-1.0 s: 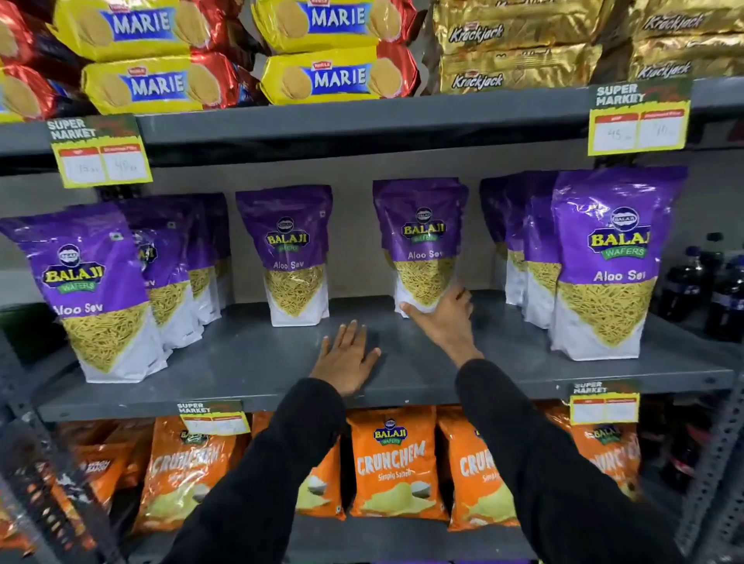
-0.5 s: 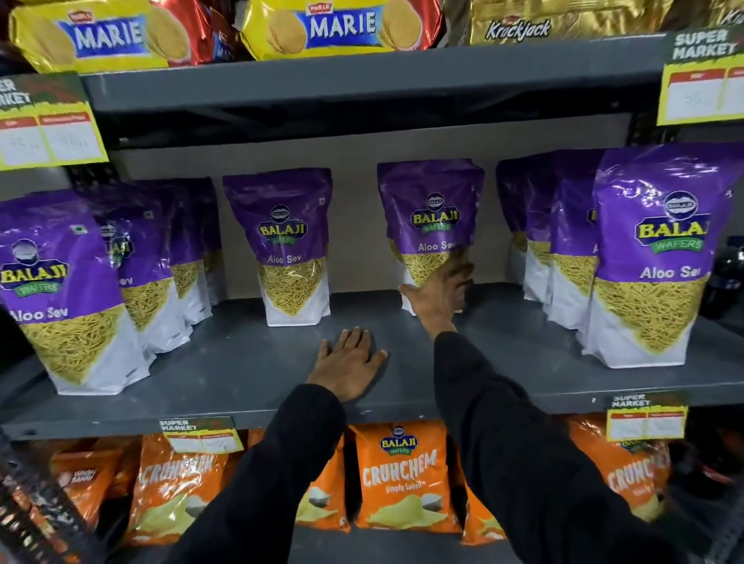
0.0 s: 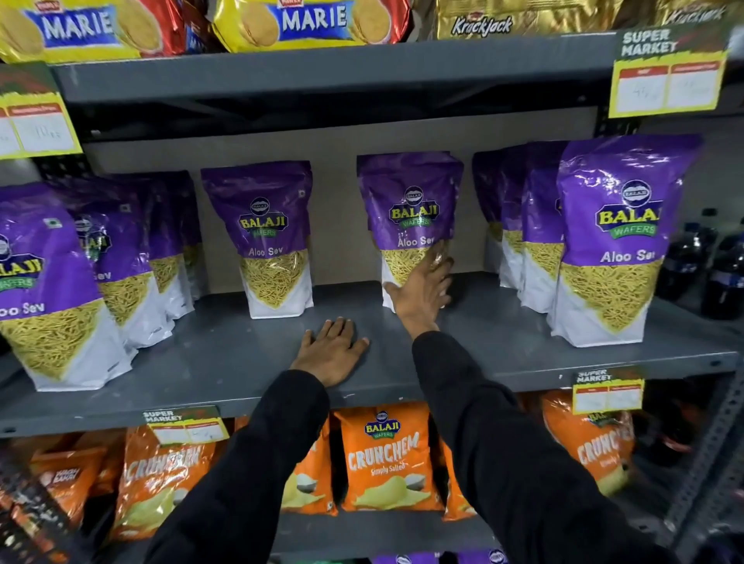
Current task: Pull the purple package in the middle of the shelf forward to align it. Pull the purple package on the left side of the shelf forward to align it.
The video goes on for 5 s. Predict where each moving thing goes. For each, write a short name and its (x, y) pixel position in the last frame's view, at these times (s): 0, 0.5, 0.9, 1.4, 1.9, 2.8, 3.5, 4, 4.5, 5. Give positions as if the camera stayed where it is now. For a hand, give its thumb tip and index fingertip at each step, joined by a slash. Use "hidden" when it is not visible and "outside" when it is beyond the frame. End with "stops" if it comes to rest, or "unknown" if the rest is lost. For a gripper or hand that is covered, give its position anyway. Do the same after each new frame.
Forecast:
purple Balaji Aloo Sev pouch: (413, 234) (425, 248) (442, 257) stops
purple Balaji Aloo Sev pouch: (267, 240) (267, 240) (267, 240) (267, 240) (267, 240) (267, 240) (264, 239) (266, 242) (251, 259) (227, 287)
left hand: (365, 339)/(351, 319) (364, 340)/(351, 322) (364, 341)/(350, 326) (363, 341)/(352, 327) (363, 341)/(354, 327) (228, 354)/(224, 329) (202, 360)/(211, 338) (203, 358)/(210, 335) (199, 361)/(206, 337) (197, 365)/(207, 343)
right hand: (384, 287)/(442, 247) (390, 317)/(466, 265) (406, 330)/(487, 275) (403, 324)/(480, 275) (402, 324)/(479, 275) (281, 324)/(335, 277) (228, 296)/(295, 262) (233, 301)/(287, 264) (214, 335)/(281, 285) (181, 380)/(262, 313)

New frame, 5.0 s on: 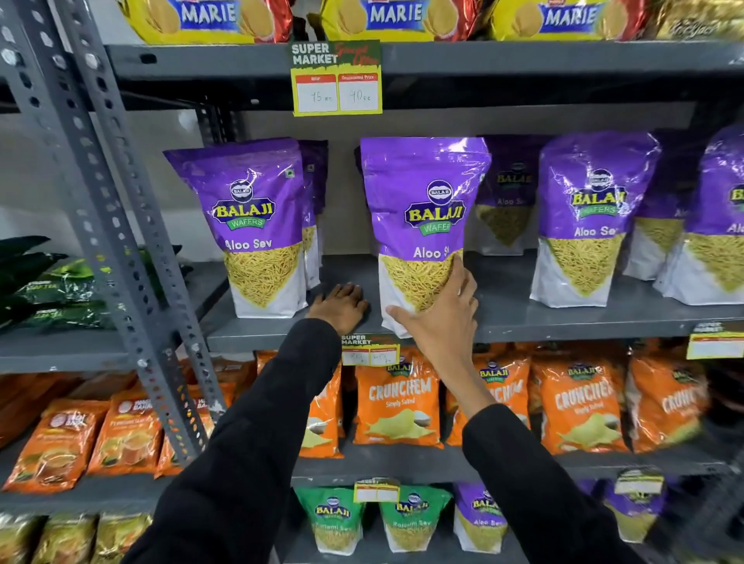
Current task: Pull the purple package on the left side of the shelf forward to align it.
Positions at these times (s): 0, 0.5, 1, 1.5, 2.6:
purple Balaji Aloo Sev pouch: (425, 235) (421, 234) (414, 225) stops
right hand: (388, 307)/(456, 257) (389, 305)/(458, 261) (378, 285)/(445, 253) stops

